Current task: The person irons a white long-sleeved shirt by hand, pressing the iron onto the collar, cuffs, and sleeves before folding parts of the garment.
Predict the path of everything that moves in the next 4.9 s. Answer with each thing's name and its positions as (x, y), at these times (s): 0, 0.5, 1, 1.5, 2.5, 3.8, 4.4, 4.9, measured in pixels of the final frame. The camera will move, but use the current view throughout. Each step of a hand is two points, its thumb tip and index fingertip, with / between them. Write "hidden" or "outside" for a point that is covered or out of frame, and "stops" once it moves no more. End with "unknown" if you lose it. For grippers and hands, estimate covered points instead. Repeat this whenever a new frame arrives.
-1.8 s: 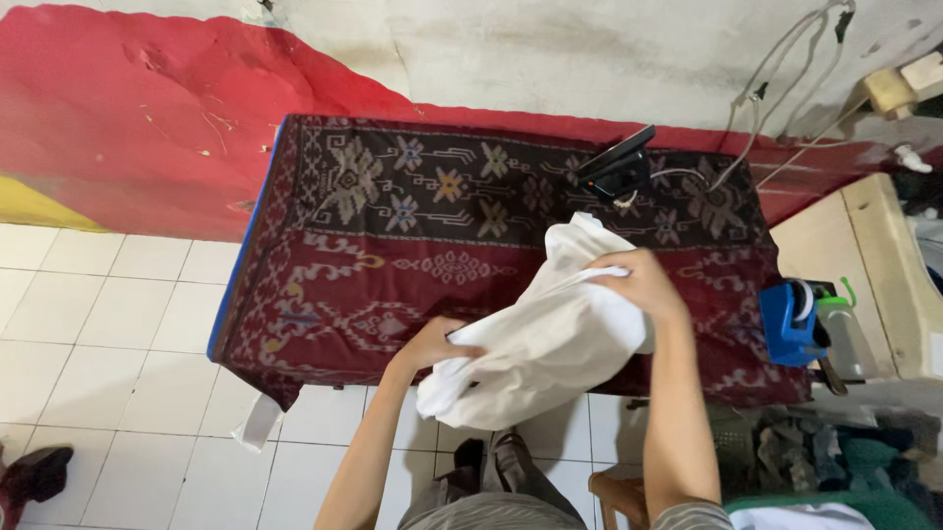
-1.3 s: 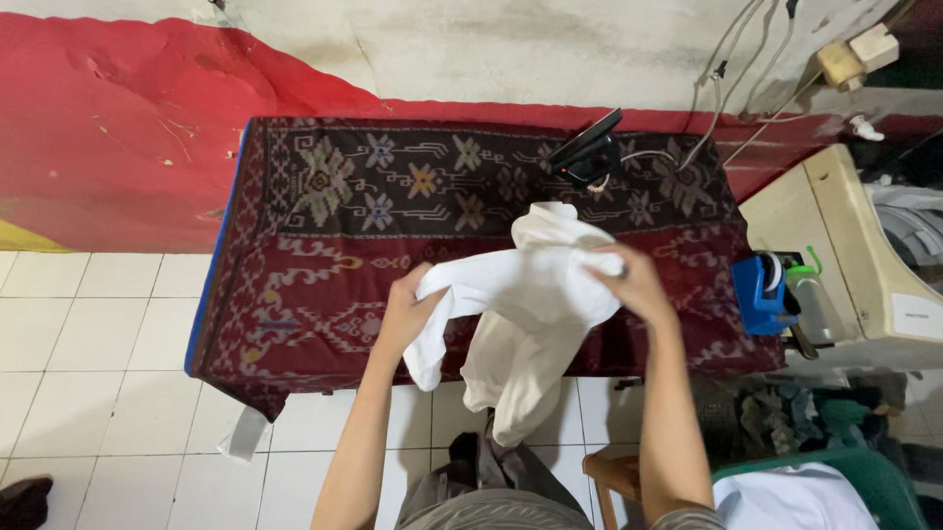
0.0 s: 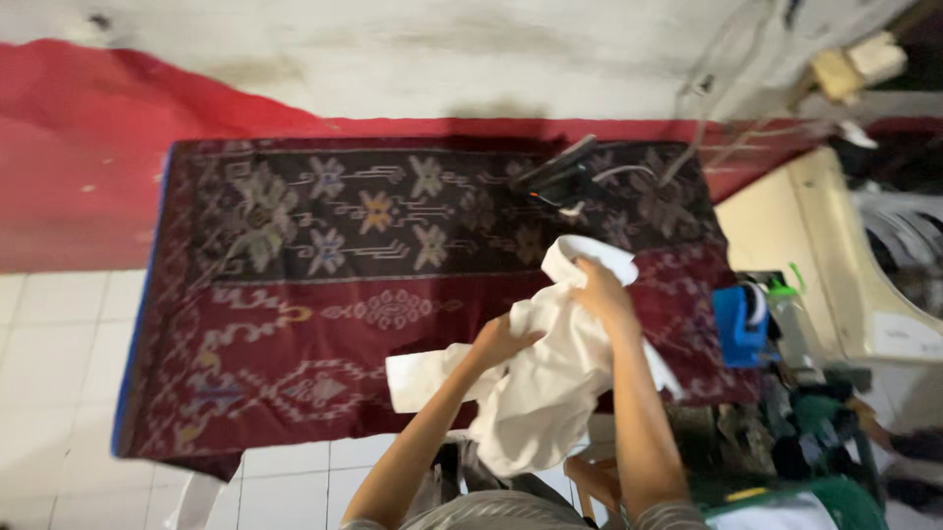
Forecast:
white long-sleeved shirt: (548, 361) (644, 304) (599, 326) (593, 318) (512, 288) (515, 301) (543, 295) (532, 309)
left hand: (541, 337)/(519, 329) (532, 303)/(528, 291) (451, 354)/(441, 334) (375, 349)/(354, 331) (270, 286)/(243, 301) (342, 291)/(334, 272) (357, 290)/(328, 273) (480, 321)/(482, 326)
right hand: (572, 291)/(579, 258) (593, 289)/(569, 258) (581, 274)/(585, 266) (592, 259)/(608, 253) (525, 241)/(534, 231) (414, 290)/(413, 259) (493, 263)/(496, 240) (493, 252)/(500, 246)

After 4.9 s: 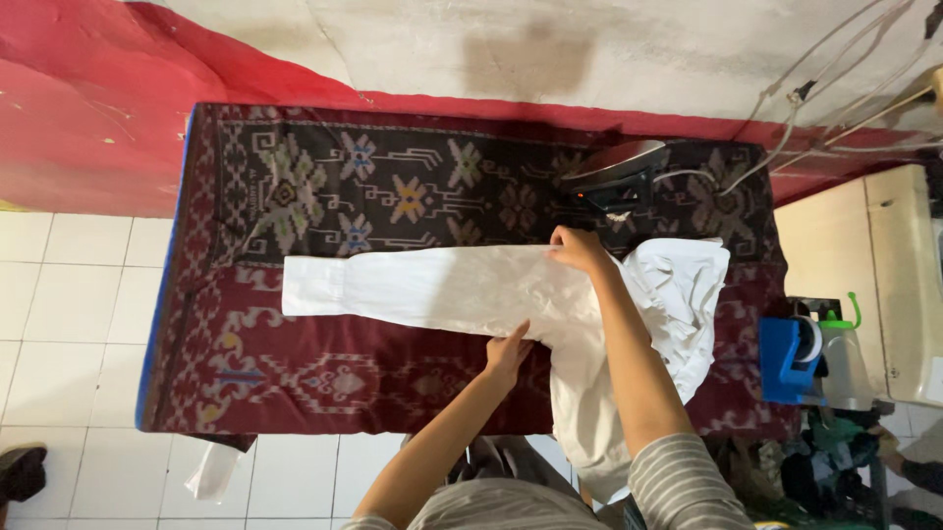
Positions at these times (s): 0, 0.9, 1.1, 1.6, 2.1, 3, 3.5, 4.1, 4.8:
white long-sleeved shirt: (582, 321) (611, 326) (606, 326) (573, 318) (582, 289) (568, 300) (556, 303) (580, 302) (594, 301)
left hand: (525, 326)/(525, 330) (531, 319)/(532, 339) (523, 323)/(524, 340) (477, 315)/(484, 332) (453, 313)/(457, 323) (373, 302)/(371, 325) (367, 300)/(363, 315) (428, 299)/(396, 253) (528, 353)/(528, 290)
right hand: (547, 254)/(555, 247) (555, 249)/(564, 240) (541, 255)/(545, 248) (485, 250)/(489, 244) (442, 250)/(447, 245) (379, 253)/(387, 252) (378, 246)/(388, 247) (468, 288)/(476, 252) (630, 204)/(670, 191)

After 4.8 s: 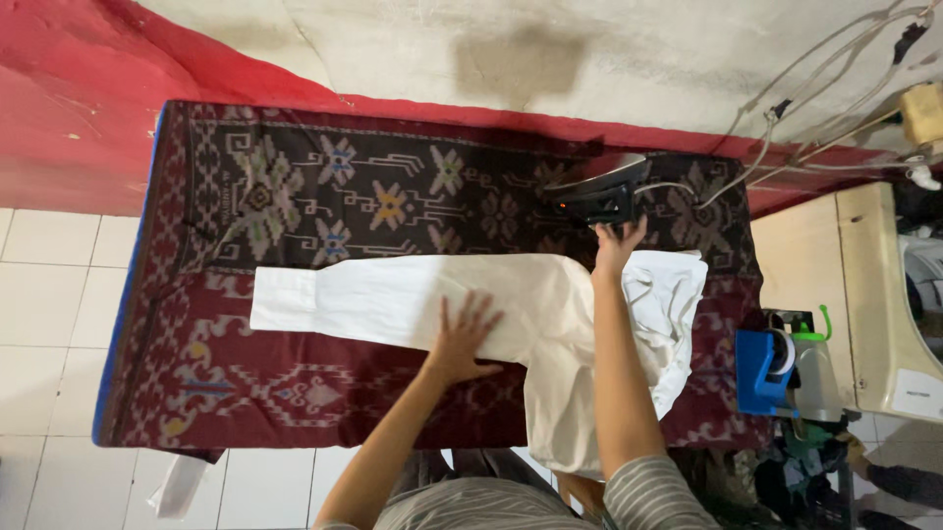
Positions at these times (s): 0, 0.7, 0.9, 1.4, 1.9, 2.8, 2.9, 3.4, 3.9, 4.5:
white long-sleeved shirt: (567, 321) (568, 318) (567, 318) (593, 319) (593, 331) (591, 325) (593, 324) (594, 319) (594, 315) (582, 320)
black corded iron: (601, 193) (559, 160) (555, 167) (509, 308) (501, 306) (504, 310) (506, 304) (514, 306) (512, 316) (500, 322)
left hand: (501, 373)/(501, 310) (491, 276)/(480, 259) (474, 272)/(466, 258) (459, 268)/(458, 254) (495, 256)/(491, 252) (465, 255)/(466, 255) (467, 255)/(465, 256) (473, 257)/(470, 251) (464, 255)/(453, 249) (413, 261)/(395, 256)
right hand: (602, 223)/(641, 211) (574, 175)/(581, 174) (591, 162)/(590, 170) (495, 321)/(511, 303) (484, 319)/(506, 303) (488, 335)/(512, 315) (491, 329)/(515, 309) (504, 328)/(528, 316) (504, 341)/(520, 329) (488, 347)/(511, 332)

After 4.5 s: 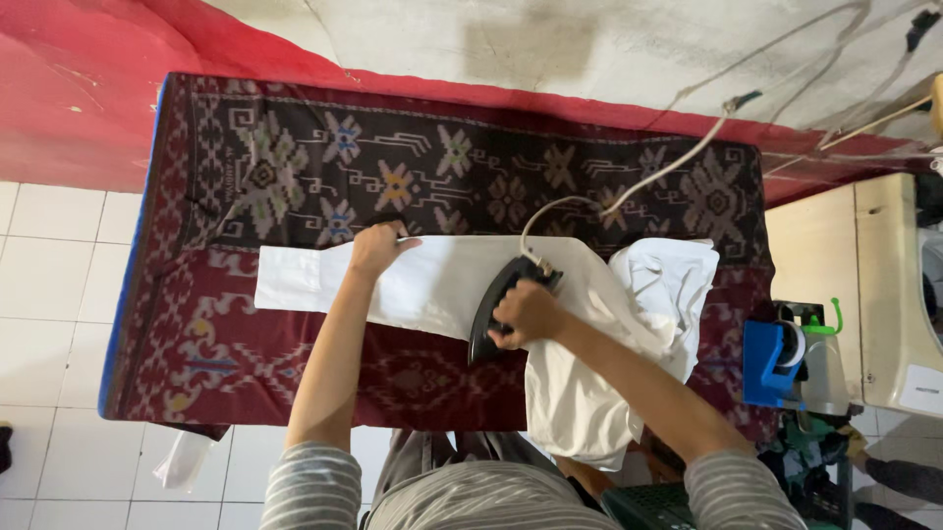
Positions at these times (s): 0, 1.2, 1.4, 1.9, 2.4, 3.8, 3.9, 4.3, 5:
white long-sleeved shirt: (589, 306) (568, 333) (590, 305) (590, 308) (552, 322) (532, 315) (527, 316) (550, 287) (530, 283)
black corded iron: (505, 306) (504, 262) (495, 282) (494, 296) (487, 247) (461, 237) (438, 238) (375, 240) (359, 248)
left hand: (419, 242)/(400, 237) (393, 254)/(379, 242) (402, 244)/(393, 239) (389, 249)/(384, 237) (361, 258)/(354, 249) (302, 254)/(296, 247) (285, 256)/(268, 246) (276, 259)/(257, 263) (277, 281)/(249, 267)
right hand: (494, 332)/(517, 317) (486, 278)/(511, 248) (474, 288)/(505, 273) (473, 303)/(507, 291) (469, 246)/(499, 242) (442, 234)/(471, 224) (419, 235)/(450, 225) (352, 239)/(383, 225) (335, 246)/(367, 233)

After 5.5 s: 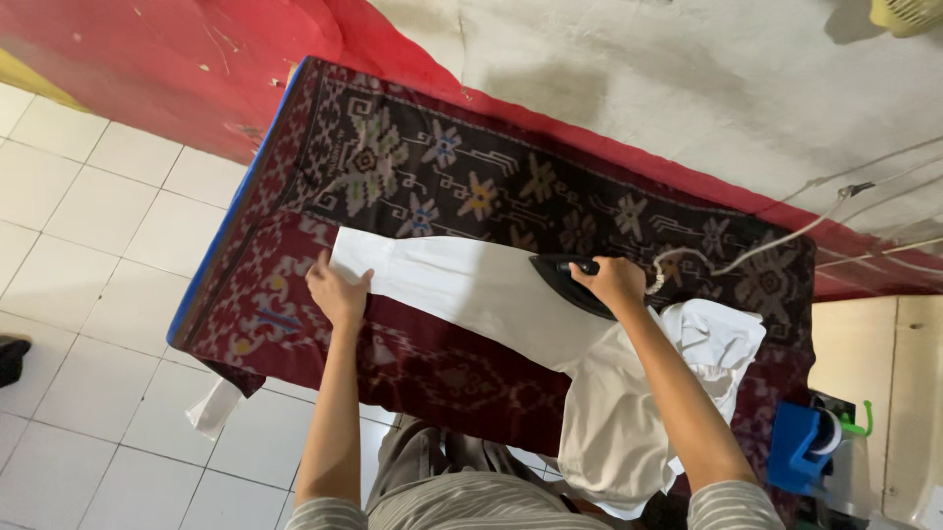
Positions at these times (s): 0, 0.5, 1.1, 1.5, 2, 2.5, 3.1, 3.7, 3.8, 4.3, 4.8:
white long-sleeved shirt: (601, 350) (613, 337) (625, 347) (612, 373) (605, 334) (604, 335) (602, 335) (598, 333) (598, 334) (627, 365) (649, 357)
black corded iron: (584, 284) (495, 280) (475, 280) (564, 310) (467, 283) (480, 299) (492, 311) (454, 298) (442, 294) (490, 322) (480, 308)
left hand: (368, 270)/(329, 252) (343, 269)/(339, 272) (336, 266)/(334, 267) (352, 273)/(345, 271) (347, 270)/(334, 281) (346, 270)/(335, 278) (343, 273)/(335, 286) (339, 274)/(334, 272) (340, 273)/(333, 272) (336, 274)/(331, 274) (349, 288)/(347, 286)
right hand: (570, 267)/(594, 262) (478, 277)/(508, 273) (450, 274)/(482, 277) (546, 299)/(574, 302) (445, 280)/(474, 275) (460, 286)/(492, 295) (473, 302)/(502, 303) (431, 286)/(465, 293) (418, 280)/(454, 287) (471, 312)/(504, 322) (455, 291)/(485, 301)

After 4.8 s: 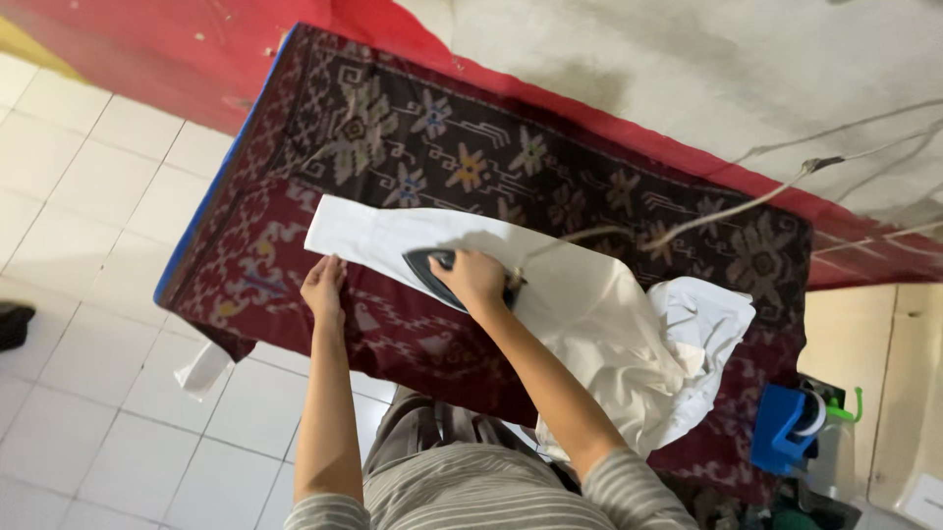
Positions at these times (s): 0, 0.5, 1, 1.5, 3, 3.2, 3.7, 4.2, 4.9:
white long-sleeved shirt: (589, 324) (589, 324) (589, 324) (589, 324) (581, 316) (570, 307) stops
black corded iron: (457, 278) (516, 289) (550, 303) (523, 314) (429, 260) (405, 255) (388, 241) (378, 253) (378, 238)
left hand: (330, 258)/(329, 256) (338, 262)/(340, 261) (357, 268)/(355, 265) (410, 277)/(399, 286) (322, 258)/(325, 261) (318, 259)/(317, 257) (302, 258)/(309, 260) (300, 259)/(312, 264) (304, 268)/(289, 252)
right hand: (432, 260)/(462, 271) (496, 295)/(527, 287) (541, 331)/(567, 312) (505, 308)/(533, 301) (407, 250)/(440, 248) (381, 247)/(416, 242) (364, 233)/(399, 231) (352, 245)/(384, 233) (354, 233)/(388, 228)

